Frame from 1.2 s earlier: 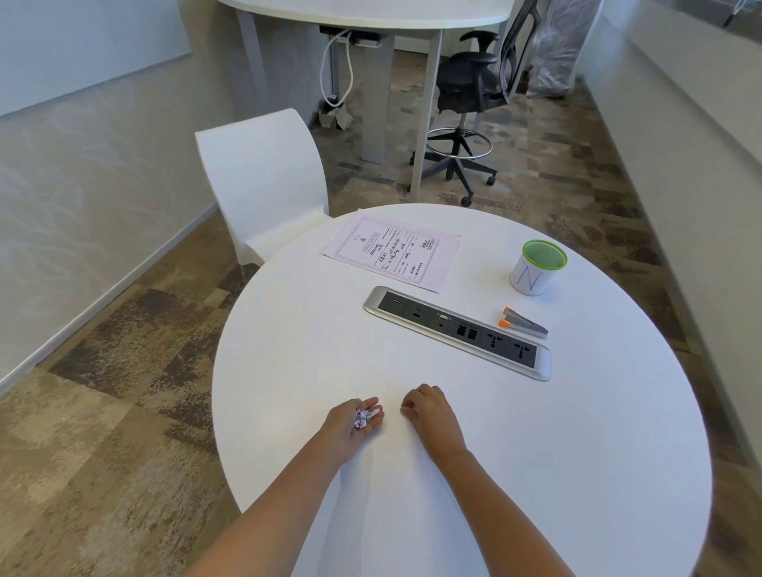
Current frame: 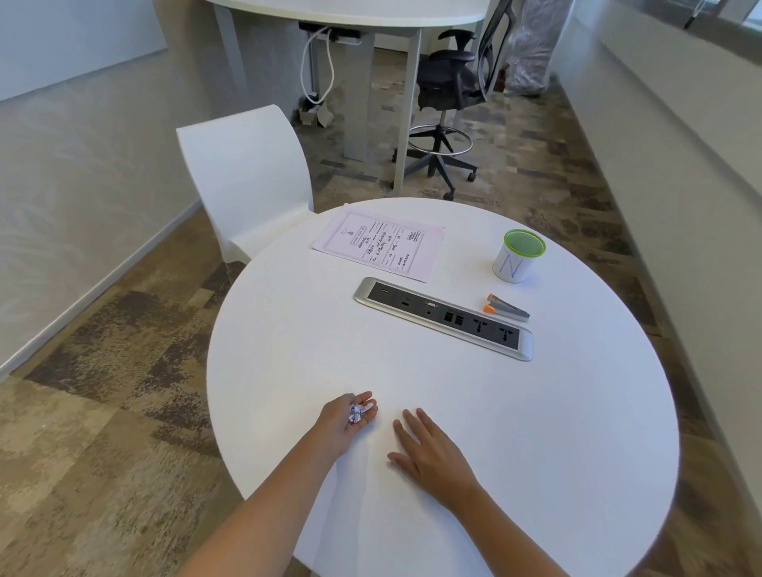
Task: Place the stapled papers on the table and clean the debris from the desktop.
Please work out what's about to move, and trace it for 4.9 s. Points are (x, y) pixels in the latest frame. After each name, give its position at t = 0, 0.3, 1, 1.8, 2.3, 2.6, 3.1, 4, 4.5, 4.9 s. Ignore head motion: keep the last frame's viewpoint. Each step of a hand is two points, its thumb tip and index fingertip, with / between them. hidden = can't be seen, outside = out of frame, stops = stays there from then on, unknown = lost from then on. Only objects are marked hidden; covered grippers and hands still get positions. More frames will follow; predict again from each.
crumpled paper scraps: (357, 413) (359, 421) (352, 432) (362, 437) (375, 440) (381, 441) (389, 442) (411, 445) (429, 433) (473, 371)
left hand: (356, 401)/(372, 398) (359, 410)/(374, 407) (354, 420)/(368, 418) (363, 423)/(379, 422) (376, 428)/(393, 429) (382, 429)/(400, 431) (392, 433)/(408, 433) (413, 434)/(431, 438) (434, 423)/(451, 426) (477, 366)/(486, 363)
right hand: (391, 446)/(399, 435) (403, 456)/(403, 466) (408, 456)/(403, 455) (422, 493)/(421, 473) (490, 491)/(488, 490) (498, 490)/(493, 491) (513, 488)/(545, 477) outside (612, 506)/(607, 490) (496, 362)/(487, 349)

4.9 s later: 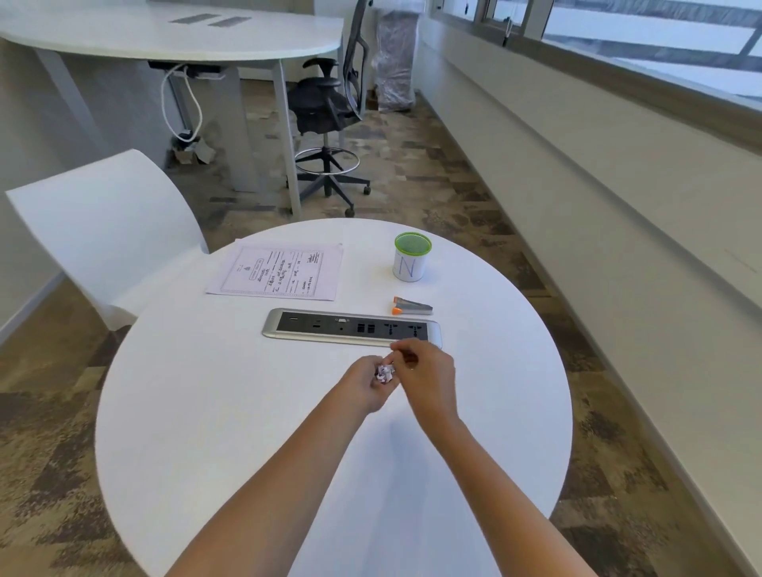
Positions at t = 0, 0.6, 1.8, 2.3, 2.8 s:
crumpled paper scraps: (385, 372) (390, 273) (393, 259) hidden hidden
left hand: (388, 366)/(394, 361) (377, 262)/(400, 257) (363, 234)/(374, 235) (350, 278)/(355, 298) (342, 287)/(342, 306)
right hand: (400, 358)/(390, 348) (414, 271)/(398, 262) (399, 263)/(394, 251) unknown

